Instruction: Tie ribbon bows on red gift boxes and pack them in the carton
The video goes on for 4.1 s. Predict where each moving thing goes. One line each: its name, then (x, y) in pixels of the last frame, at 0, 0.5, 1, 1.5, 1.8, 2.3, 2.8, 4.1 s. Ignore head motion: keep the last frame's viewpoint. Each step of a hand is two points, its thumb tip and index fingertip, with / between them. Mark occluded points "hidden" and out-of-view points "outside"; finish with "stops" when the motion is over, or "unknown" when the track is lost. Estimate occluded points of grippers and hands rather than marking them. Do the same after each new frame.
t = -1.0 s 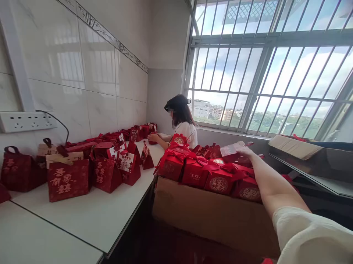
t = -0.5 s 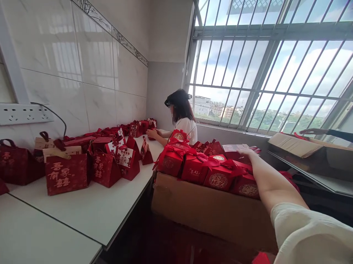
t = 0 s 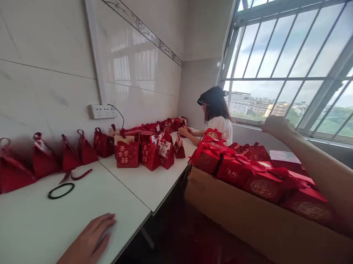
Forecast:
red gift box with gold characters: (127, 155) (127, 155) (127, 155) (127, 155) (127, 155) (127, 155) (127, 158) outside
left hand: (106, 235)/(117, 225) (108, 246)/(118, 236) outside outside outside outside outside outside
right hand: (258, 123)/(262, 129) (112, 184)/(124, 187) outside outside outside (102, 172)/(102, 179) (133, 159)/(136, 157) outside

